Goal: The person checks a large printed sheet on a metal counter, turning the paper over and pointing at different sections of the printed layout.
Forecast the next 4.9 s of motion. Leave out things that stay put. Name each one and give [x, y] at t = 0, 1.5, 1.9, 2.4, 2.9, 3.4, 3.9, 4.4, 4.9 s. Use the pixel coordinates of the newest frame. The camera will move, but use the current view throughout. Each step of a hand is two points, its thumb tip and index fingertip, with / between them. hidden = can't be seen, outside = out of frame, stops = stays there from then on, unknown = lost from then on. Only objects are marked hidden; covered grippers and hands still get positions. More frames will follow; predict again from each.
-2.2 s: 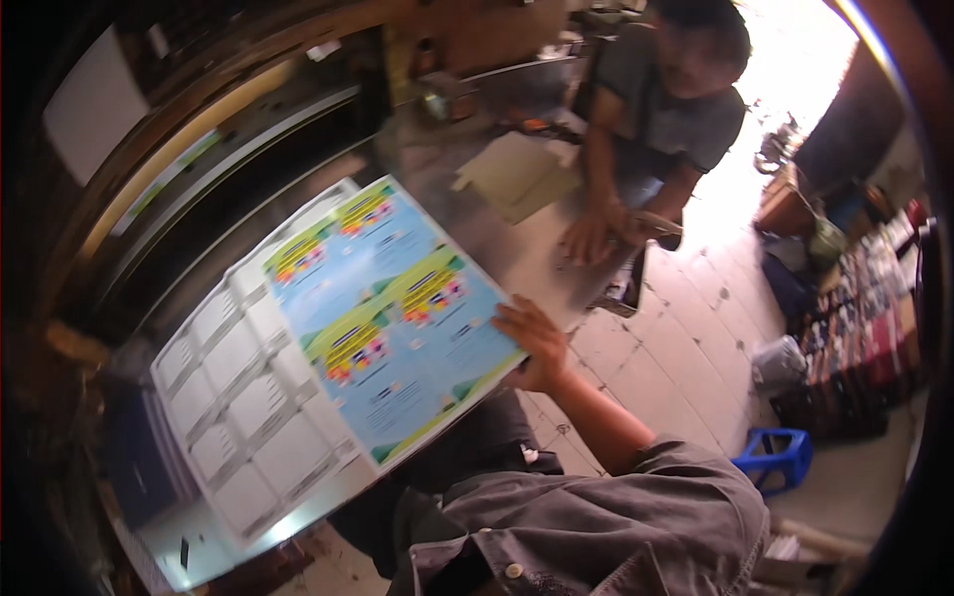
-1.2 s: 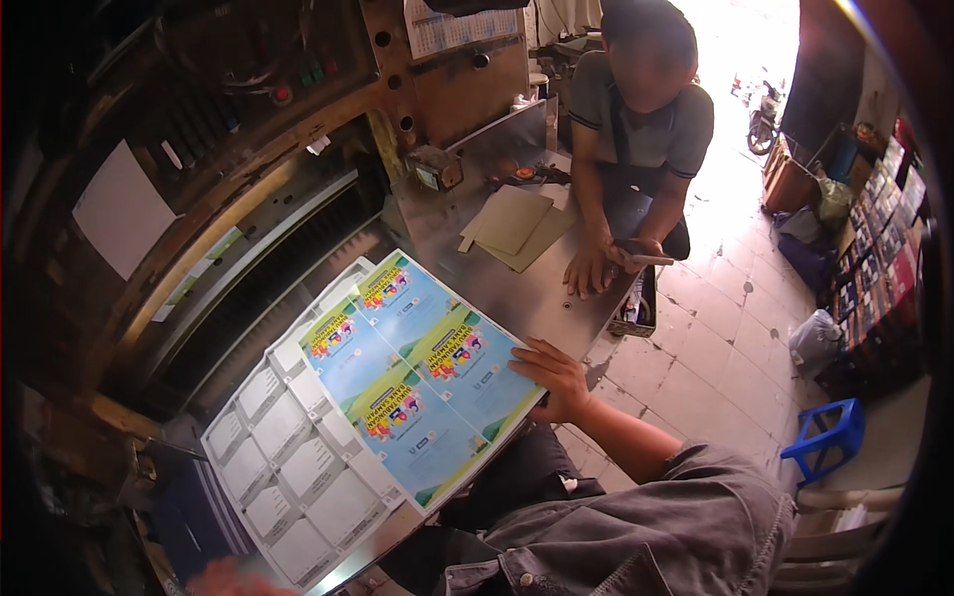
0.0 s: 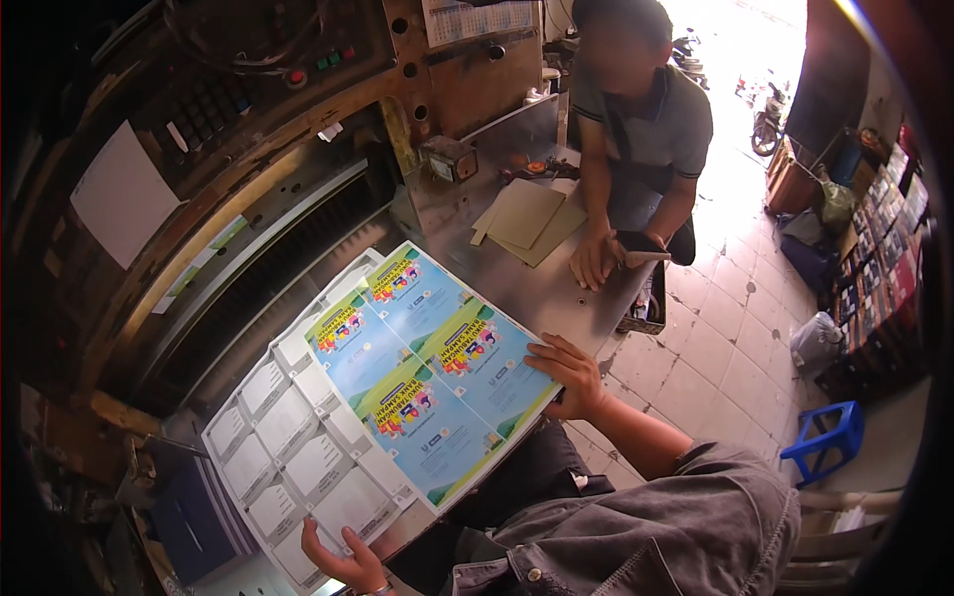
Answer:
colorful blue printed cover sheet: [420, 361] [421, 361] [394, 350] [398, 346] [381, 321] [383, 336] [393, 341] stops
left hand: [341, 530]/[305, 519] [414, 503]/[384, 469] [319, 517]/[336, 459] [402, 482]/[390, 458] [368, 420]/[357, 391] [409, 479]/[383, 443] [382, 496]/[340, 464] [283, 547]/[254, 537] [269, 569]/[244, 567]
right hand: [542, 394]/[530, 358] [541, 385]/[529, 349] [530, 312]/[506, 281] [534, 332]/[507, 317] [500, 261]/[479, 251] [520, 320]/[488, 311] [460, 430]/[420, 361] [483, 364]/[471, 282] [527, 373]/[535, 295]

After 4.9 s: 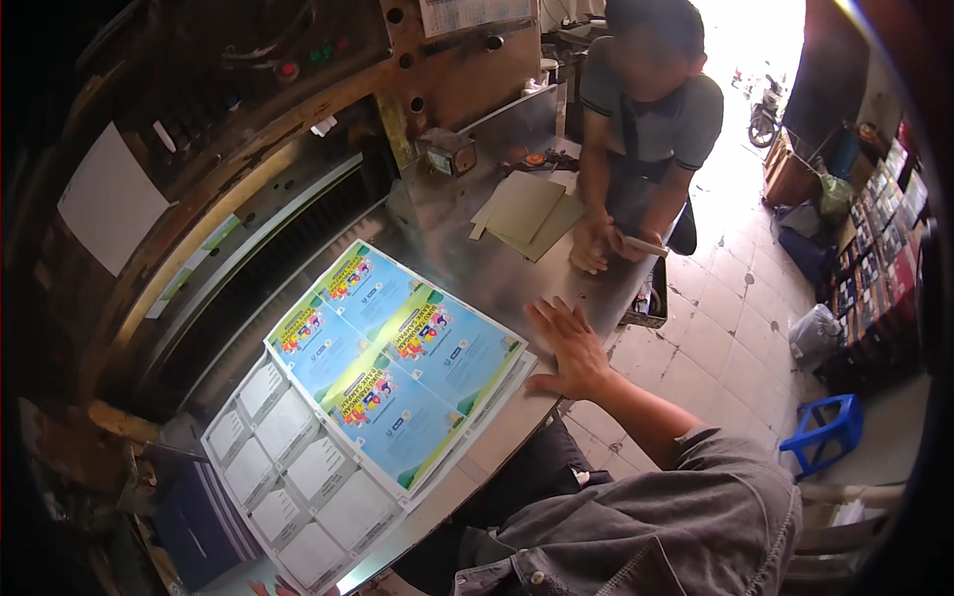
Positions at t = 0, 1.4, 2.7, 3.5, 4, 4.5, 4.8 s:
left hand: [278, 588]/[254, 587] [290, 564]/[248, 555] [282, 564]/[247, 553] [286, 564]/[250, 553] [290, 566]/[255, 552] stops
right hand: [525, 384]/[532, 302] [524, 399]/[521, 324] stops

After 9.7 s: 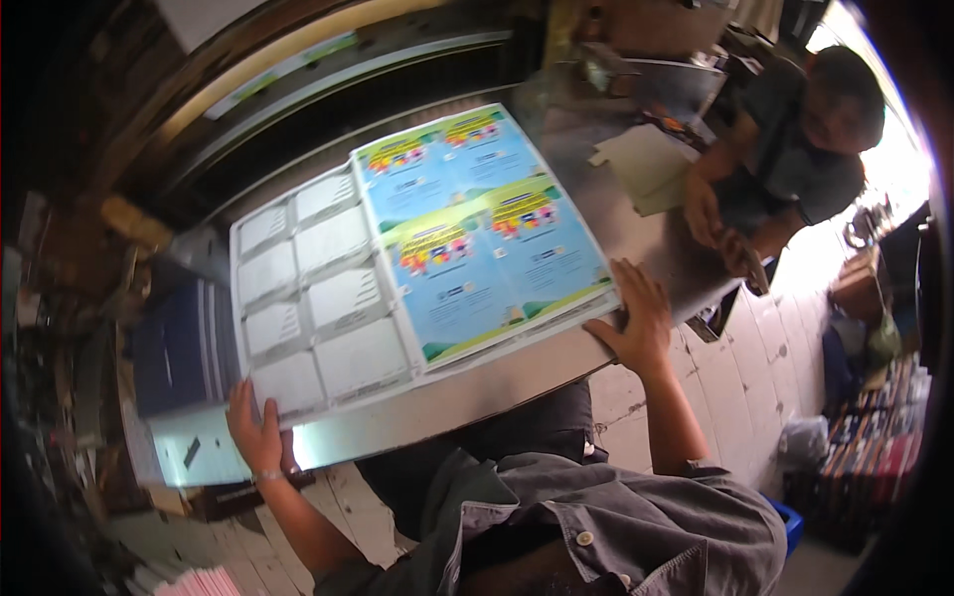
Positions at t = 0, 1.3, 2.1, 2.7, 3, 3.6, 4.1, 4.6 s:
left hand: [268, 401]/[246, 380] [271, 400]/[247, 380] [272, 401]/[248, 381] [377, 379]/[337, 342] [430, 376]/[381, 330] [441, 379]/[394, 331] [440, 379]/[396, 332] [433, 388]/[393, 348]
right hand: [588, 320]/[617, 259] [594, 318]/[617, 258] [599, 318]/[612, 267] [591, 318]/[615, 257] [588, 318]/[613, 256] [595, 321]/[619, 262] [581, 320]/[613, 256] [486, 359]/[478, 304]

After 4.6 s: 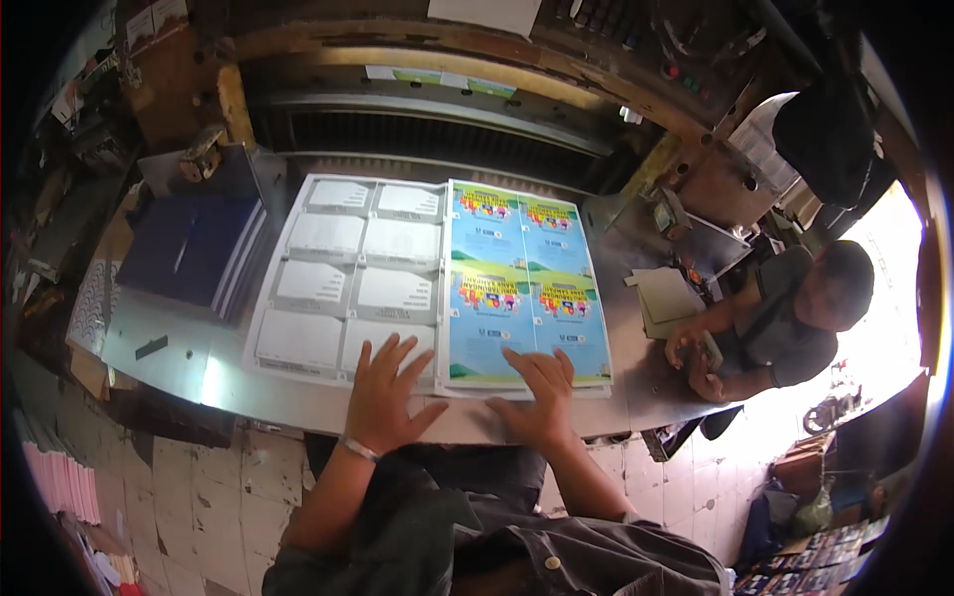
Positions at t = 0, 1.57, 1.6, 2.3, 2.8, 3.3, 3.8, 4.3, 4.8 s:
left hand: [446, 402]/[429, 352] [270, 368]/[242, 340] [269, 368]/[242, 340] [270, 367]/[244, 342] [254, 368]/[238, 340] [261, 371]/[245, 342] [270, 366]/[251, 336] [265, 369]/[248, 338] [251, 366]/[235, 339]
right hand: [499, 397]/[517, 348] [586, 395]/[631, 363] [586, 395]/[631, 363] [585, 397]/[631, 365] [584, 397]/[628, 364] [587, 396]/[630, 360] [521, 312]/[540, 252] [566, 417]/[611, 354] [570, 413]/[618, 368]

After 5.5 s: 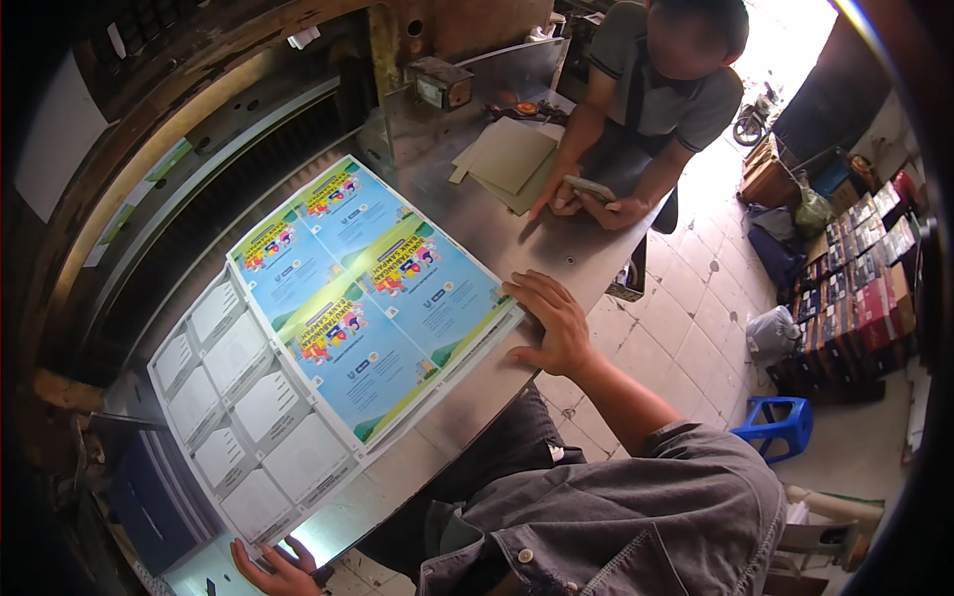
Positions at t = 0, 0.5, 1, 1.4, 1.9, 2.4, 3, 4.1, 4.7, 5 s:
right hand: [504, 359]/[513, 282] [504, 355]/[511, 284] [502, 354]/[511, 285] [503, 353]/[511, 286] [503, 353]/[513, 286] [500, 352]/[507, 287] [506, 352]/[514, 282] [400, 440]/[364, 394] [471, 401]/[462, 305] [479, 373]/[487, 287]

